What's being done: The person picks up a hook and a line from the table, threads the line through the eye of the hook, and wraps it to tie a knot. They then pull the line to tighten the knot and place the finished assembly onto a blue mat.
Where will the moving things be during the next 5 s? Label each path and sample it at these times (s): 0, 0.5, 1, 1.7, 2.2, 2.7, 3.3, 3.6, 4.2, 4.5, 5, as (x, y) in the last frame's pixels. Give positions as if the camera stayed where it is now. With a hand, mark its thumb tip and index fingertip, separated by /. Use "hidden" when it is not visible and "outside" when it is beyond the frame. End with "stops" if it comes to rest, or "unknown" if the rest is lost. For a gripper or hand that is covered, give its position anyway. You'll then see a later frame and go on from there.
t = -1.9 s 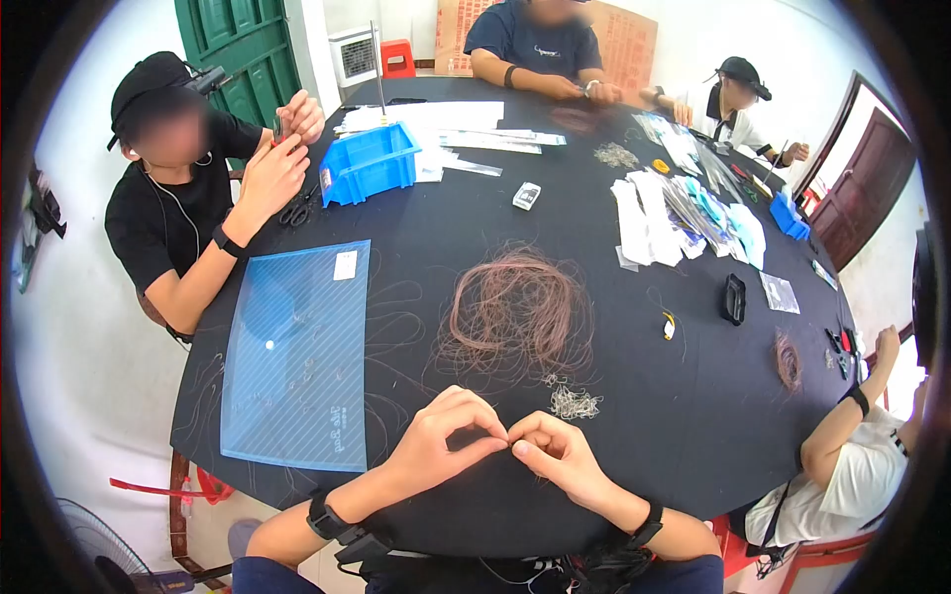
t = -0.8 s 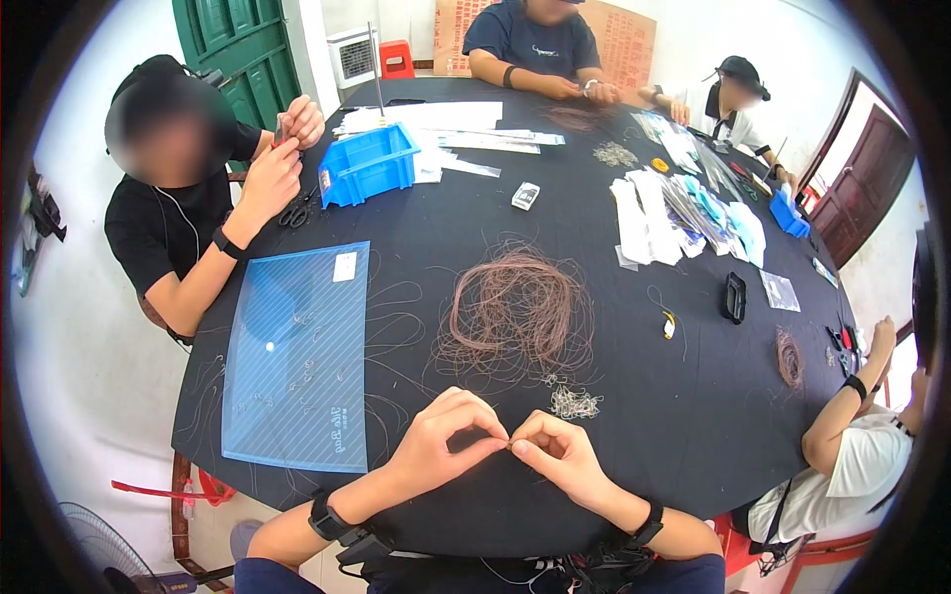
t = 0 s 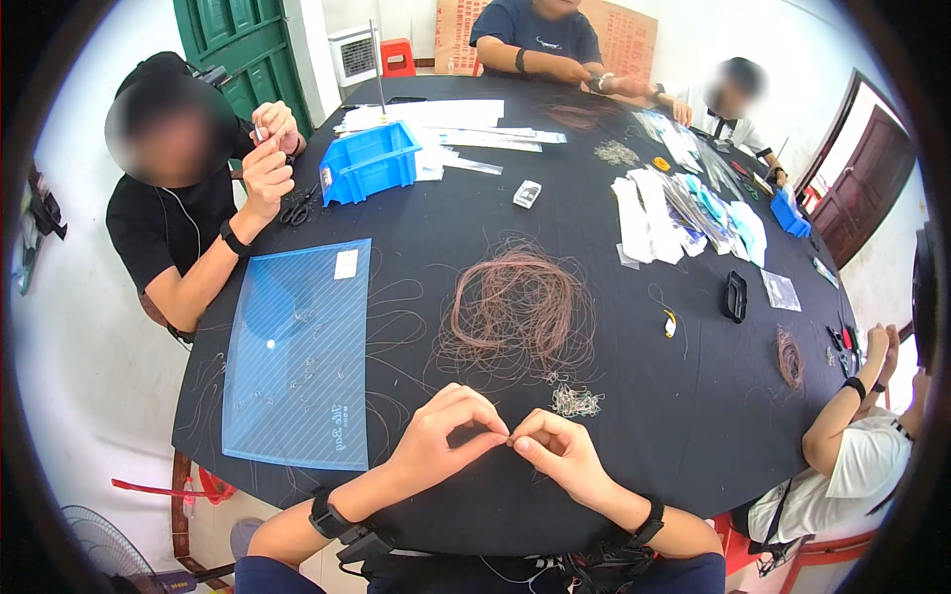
small silver fishing hook: (510, 440) (492, 405) (479, 399) (470, 391) (462, 386) (461, 382) (461, 382) (464, 385) (464, 385) (468, 386) (482, 430)
thin brown fishing line strand: (511, 444) (504, 428) (489, 441) (483, 457) (471, 463) (469, 461) (453, 462) (454, 466) (455, 466) (457, 465) (476, 479)
left hand: (501, 437)/(501, 430) (482, 403)/(482, 400) (475, 394)/(473, 391) (461, 381)/(465, 388) (458, 379)/(461, 382) (456, 378)/(459, 378) (457, 376)/(459, 380) (460, 378)/(461, 383) (461, 379)/(459, 385) (465, 383)/(464, 388) (492, 425)/(511, 425)
right hand: (518, 441)/(511, 443) (512, 451)/(509, 449) (499, 490)/(495, 485) (493, 506)/(489, 501) (491, 507)/(487, 502) (490, 510)/(490, 505) (547, 471)/(523, 475) unknown

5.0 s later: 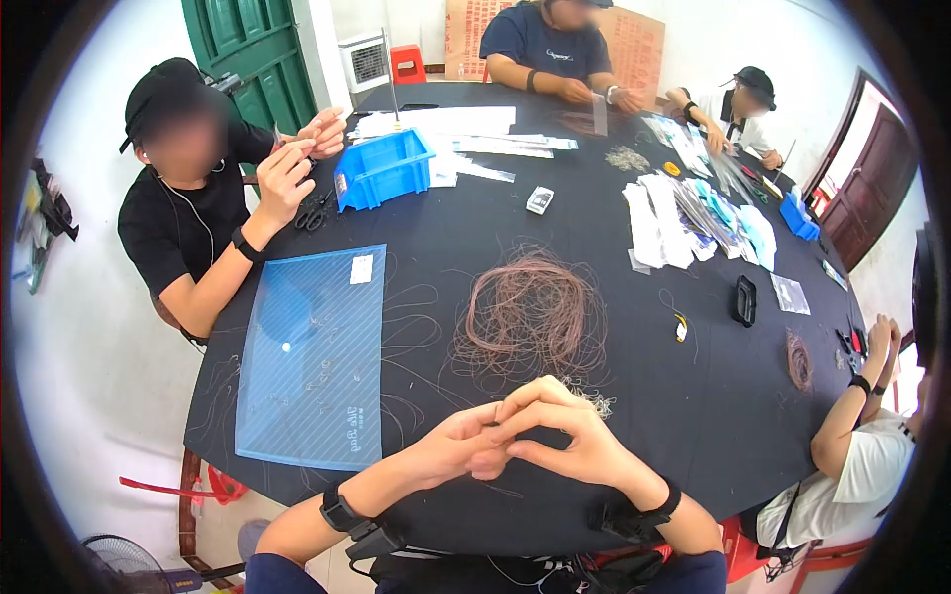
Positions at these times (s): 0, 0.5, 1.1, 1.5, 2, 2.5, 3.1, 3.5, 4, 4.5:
small silver fishing hook: (496, 431) (512, 427) (522, 404) (529, 405) (516, 418) (513, 422) (512, 421) (542, 389) (562, 378) (563, 381)
thin brown fishing line strand: (490, 478) (495, 479) (509, 419) (511, 410) (507, 424) (506, 428) (504, 428) (517, 403) (498, 367) (492, 389)
left hand: (506, 426)/(525, 426) (511, 424)/(525, 439) (506, 417)/(510, 435) (499, 406)/(503, 425) (510, 425)/(507, 423) (508, 428)/(505, 429) unknown
right hand: (511, 453)/(501, 433) (520, 441)/(517, 427) (526, 414)/(526, 397) (531, 408)/(533, 385) (522, 422)/(523, 407) (517, 428)/(517, 413) (519, 424)/(520, 414) (549, 389)/(549, 387) (569, 379)/(564, 380) (572, 381)/(569, 382)

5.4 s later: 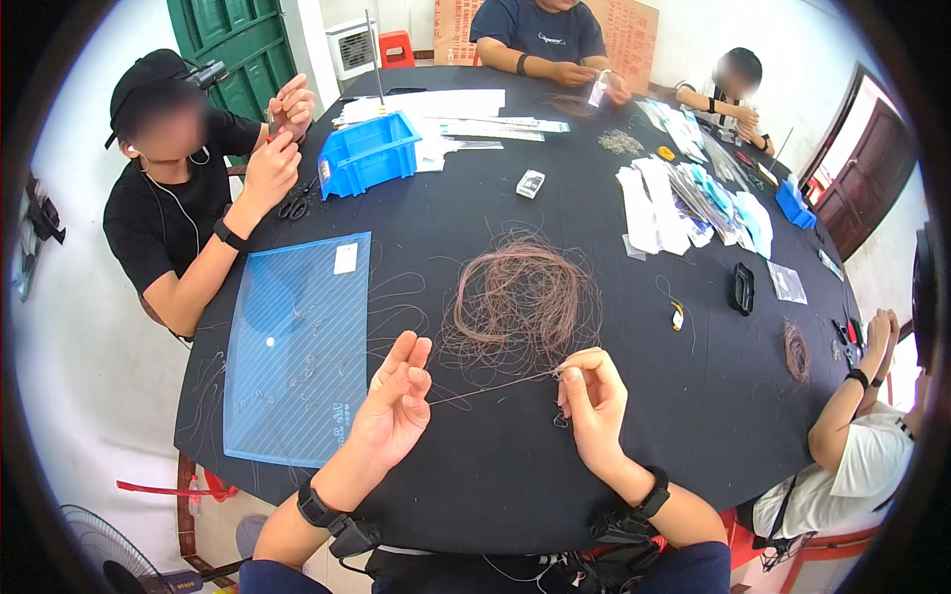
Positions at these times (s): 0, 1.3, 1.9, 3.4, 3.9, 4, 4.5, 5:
small silver fishing hook: (556, 371) (556, 370) (561, 367) (584, 355) (598, 358) (598, 358) (561, 396) (563, 383)
thin brown fishing line strand: (487, 389) (496, 405) (497, 394) (512, 386) (523, 396) (523, 397) (524, 416) (524, 404)
left hand: (398, 368)/(406, 329) (423, 377)/(429, 352) (419, 383)/(424, 346) (416, 378)/(426, 346) (440, 388)/(453, 363) (450, 390)/(464, 369) (475, 405)/(503, 405) (505, 441)/(505, 466)
right hand: (570, 367)/(565, 373) (567, 367)/(562, 369) (570, 365)/(566, 367) (593, 357)/(589, 361) (604, 357)/(601, 358) (604, 358)/(600, 359) (562, 392)/(562, 390) (569, 382)/(568, 380)

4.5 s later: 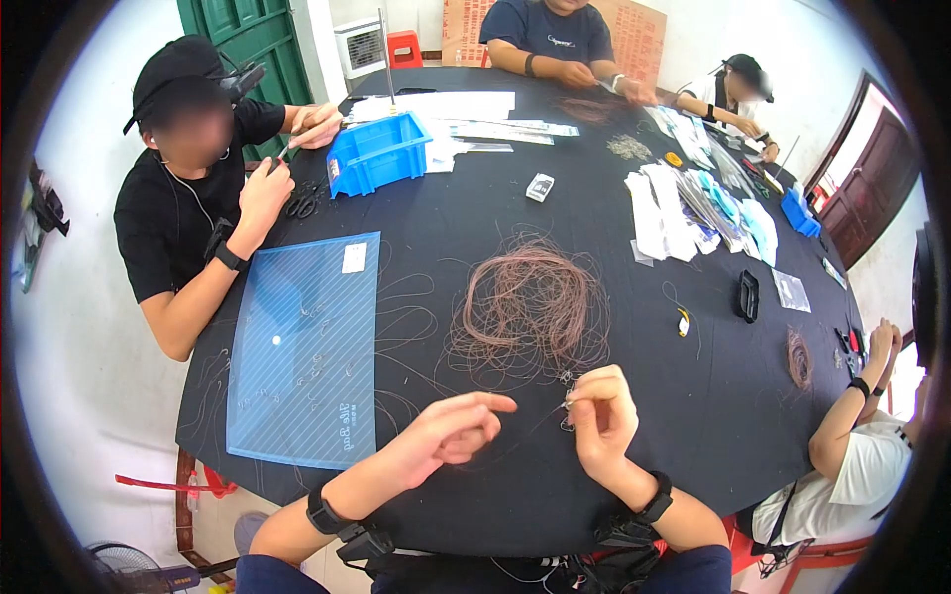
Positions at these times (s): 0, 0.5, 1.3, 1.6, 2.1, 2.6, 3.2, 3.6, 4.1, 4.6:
small silver fishing hook: (569, 401) (572, 388) (564, 385) (565, 382) (545, 390) (554, 386) (557, 385) (558, 384) (561, 381) (565, 378)
thin brown fishing line strand: (532, 420) (533, 409) (541, 413) (513, 382) (477, 374) (474, 369) (476, 375) (480, 387) (481, 374) (482, 367)
left hand: (484, 409)/(511, 409) (514, 446)/(513, 470) (459, 434)/(501, 443) (412, 382)/(462, 355) (405, 350)/(395, 324) (398, 349)/(370, 310) (400, 350)/(374, 311) (409, 355)/(388, 314) (405, 353)/(385, 317) (398, 350)/(377, 314)
right hand: (571, 397)/(571, 395) (577, 387)/(577, 386) (570, 384)/(568, 383) (572, 382)/(570, 384) (553, 391)/(551, 387) (563, 386)/(560, 384) (563, 386)/(561, 384) (564, 385)/(562, 383) (566, 383)/(564, 383) (575, 381)/(572, 381)

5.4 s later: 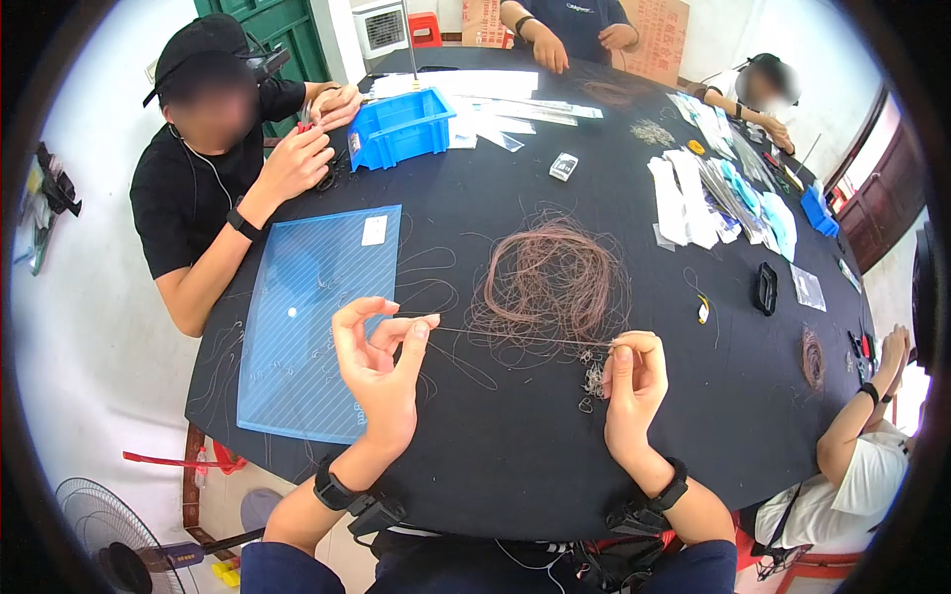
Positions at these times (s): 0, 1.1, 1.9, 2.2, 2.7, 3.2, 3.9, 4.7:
small silver fishing hook: (611, 345) (556, 391) (537, 404) (500, 355) (435, 307) (539, 184) (339, 183) hidden
thin brown fishing line strand: (513, 337) (513, 416) (525, 419) (514, 393) (481, 358) (531, 277) (370, 195) (381, 200)
left hand: (422, 328)/(382, 299) (523, 408)/(527, 390) (525, 415)/(527, 406) (496, 369)/(498, 362) (433, 316)/(440, 322) (540, 204)/(540, 199) (340, 188)/(338, 189) (355, 206)/(343, 214)
right hand: (620, 346)/(616, 348) (564, 383)/(569, 379) (548, 398)/(532, 368) (520, 427)/(508, 425) (560, 368)/(540, 384) (586, 357)/(558, 368) (574, 364)/(549, 380) (581, 362)/(558, 378)

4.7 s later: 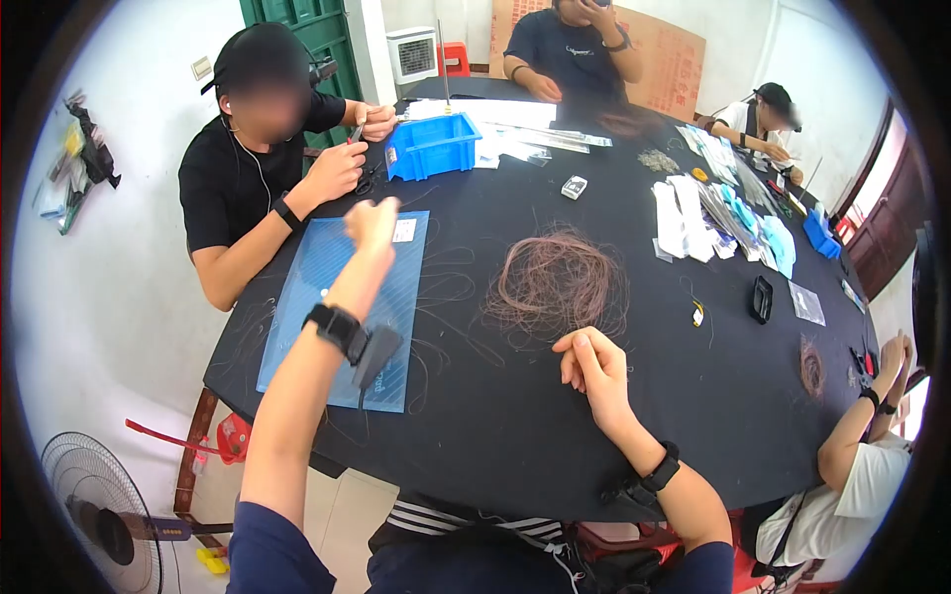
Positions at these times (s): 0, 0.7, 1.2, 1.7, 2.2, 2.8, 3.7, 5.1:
small silver fishing hook: hidden (581, 385) (585, 390) (579, 389) (570, 376) (564, 382) (559, 362) (562, 371)
left hand: (392, 205)/(380, 212) (557, 449)/(576, 410) (564, 429)/(587, 394) (561, 429)/(579, 394) (553, 403)/(571, 383) (553, 410)/(568, 391) (555, 375)/(566, 343) (553, 371)/(557, 372)
right hand: (578, 334)/(558, 350) (621, 351)/(619, 353) (700, 306)/(698, 304) (711, 313)/(709, 310) (622, 338)/(624, 324) (618, 324)/(617, 322) (582, 378)/(572, 385) (608, 360)/(573, 373)

